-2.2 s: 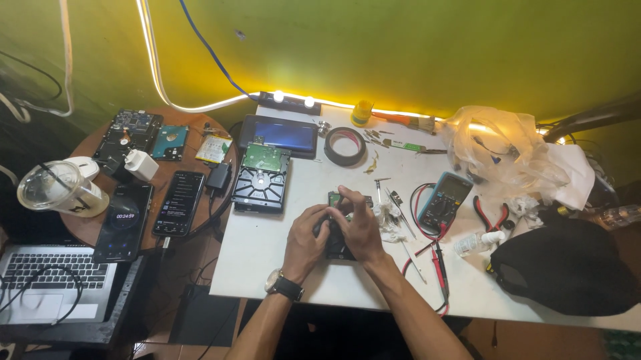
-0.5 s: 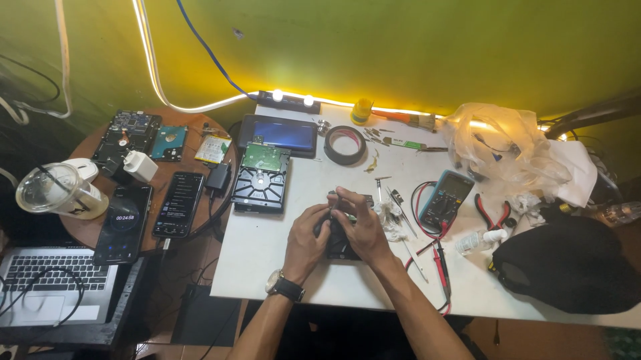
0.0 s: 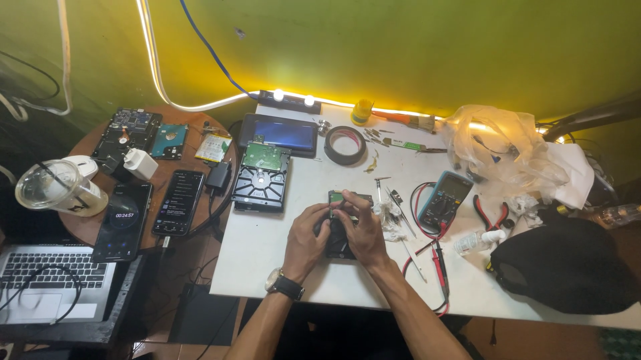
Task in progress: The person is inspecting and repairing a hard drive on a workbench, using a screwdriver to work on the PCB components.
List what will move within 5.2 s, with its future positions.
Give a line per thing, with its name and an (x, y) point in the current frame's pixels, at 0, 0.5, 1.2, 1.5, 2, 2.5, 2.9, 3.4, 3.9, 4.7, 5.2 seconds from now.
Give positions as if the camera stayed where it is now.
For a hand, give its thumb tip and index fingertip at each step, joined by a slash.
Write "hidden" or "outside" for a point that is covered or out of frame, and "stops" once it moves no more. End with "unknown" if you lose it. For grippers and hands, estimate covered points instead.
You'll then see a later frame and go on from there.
small dark precision screwdriver: (340, 204) (340, 203) (364, 202) (362, 202) stops
left hand: (329, 218)/(331, 208) (331, 218)/(335, 206) (340, 229)/(346, 215) stops
right hand: (336, 211)/(343, 190) (336, 211)/(342, 188) (358, 210)/(375, 185) (356, 210)/(371, 186) (353, 209)/(358, 184) (351, 209)/(356, 182) (350, 208)/(358, 182) (353, 210)/(360, 184) (350, 210)/(354, 186) (350, 207)/(360, 182) (350, 209)/(363, 185)

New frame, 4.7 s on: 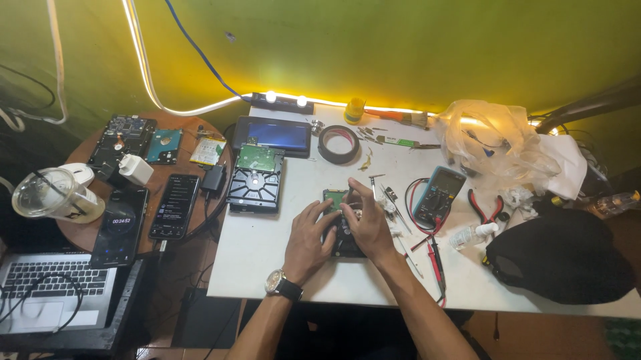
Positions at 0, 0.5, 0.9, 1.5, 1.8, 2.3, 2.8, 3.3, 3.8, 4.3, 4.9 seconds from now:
small dark precision screwdriver: (349, 195) (351, 197) (349, 199) (349, 198) (349, 197) (373, 183) (369, 184) (366, 186) stops
right hand: (344, 205)/(352, 179) (344, 206)/(355, 183) (344, 207)/(355, 187) (346, 207)/(352, 185) (344, 205)/(353, 185) (365, 191)/(385, 167) (361, 194)/(377, 169) (360, 195)/(372, 171) (358, 196)/(364, 171) (355, 196)/(363, 169) (354, 195)/(365, 174)

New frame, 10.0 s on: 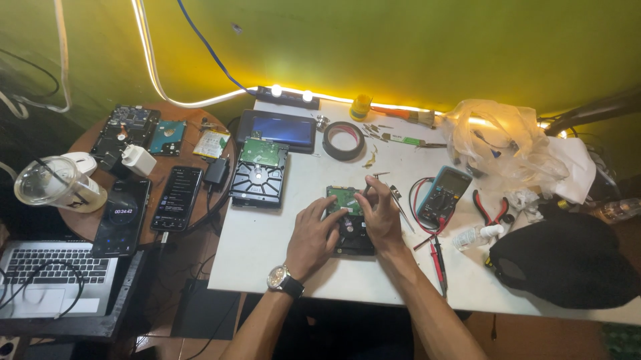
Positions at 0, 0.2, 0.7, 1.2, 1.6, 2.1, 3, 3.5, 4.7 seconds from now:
small dark precision screwdriver: (366, 190) (366, 189) (367, 190) (367, 187) (385, 185) (376, 183) (367, 185) (382, 182) (376, 178)
left hand: (336, 225)/(347, 211) (336, 225)/(347, 212) (336, 226)/(346, 211) (336, 226)/(347, 211) (335, 226)/(346, 212) (336, 225)/(345, 211) (335, 225)/(345, 211) (335, 225)/(343, 212) (359, 217)/(357, 205)
right hand: (357, 197)/(371, 177) (357, 197)/(370, 175) (357, 198)/(371, 176) (358, 200)/(373, 174) (370, 193)/(401, 170) (363, 193)/(386, 169) (360, 195)/(373, 171) (373, 188)/(396, 166) (368, 182)/(389, 161)

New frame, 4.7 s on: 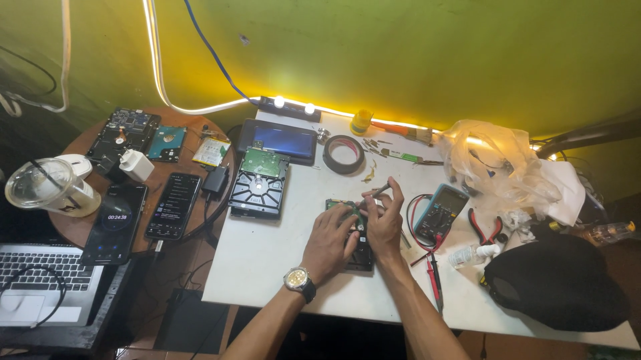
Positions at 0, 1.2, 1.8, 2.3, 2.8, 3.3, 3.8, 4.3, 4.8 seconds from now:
right hand: (369, 198)/(391, 178) (359, 203)/(372, 177) (359, 204)/(375, 178) (361, 203)/(376, 179) stops

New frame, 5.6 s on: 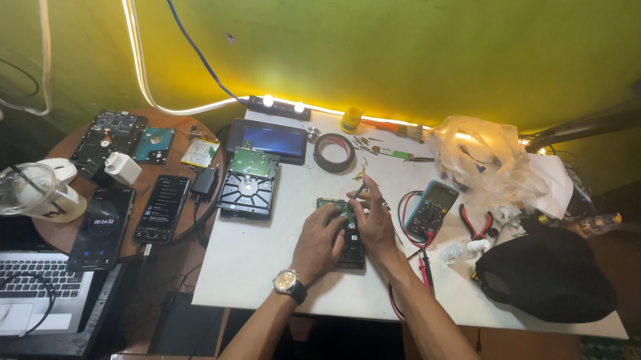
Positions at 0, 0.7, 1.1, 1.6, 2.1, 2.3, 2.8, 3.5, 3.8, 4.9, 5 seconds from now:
black hard drive with green circuit board: (340, 234) (340, 234) (340, 234) (340, 234) (340, 234) (340, 234) (340, 234) (340, 234) (340, 234) (332, 225) (328, 223)
small dark precision screwdriver: (360, 190) (355, 192) (356, 192) (355, 188) (356, 190) (356, 190) (359, 191) (387, 215) (380, 245) hidden hidden
left hand: (343, 230)/(345, 219) (344, 230)/(346, 219) (348, 219)/(346, 206) (352, 196)/(347, 196) (351, 198)/(347, 198) (352, 197)/(347, 198) (352, 199)/(349, 197) (337, 203)/(334, 199) (329, 202)/(327, 196) (313, 218)/(306, 203) (309, 215)/(305, 199)
right hand: (352, 202)/(366, 177) (350, 201)/(358, 179) (349, 199)/(359, 180) (354, 185)/(358, 185) (353, 186)/(357, 185) (353, 186)/(356, 186) (356, 187)/(360, 186) (381, 223)/(385, 200) (371, 250)/(375, 235) (357, 238)/(357, 228) (354, 234)/(354, 223)

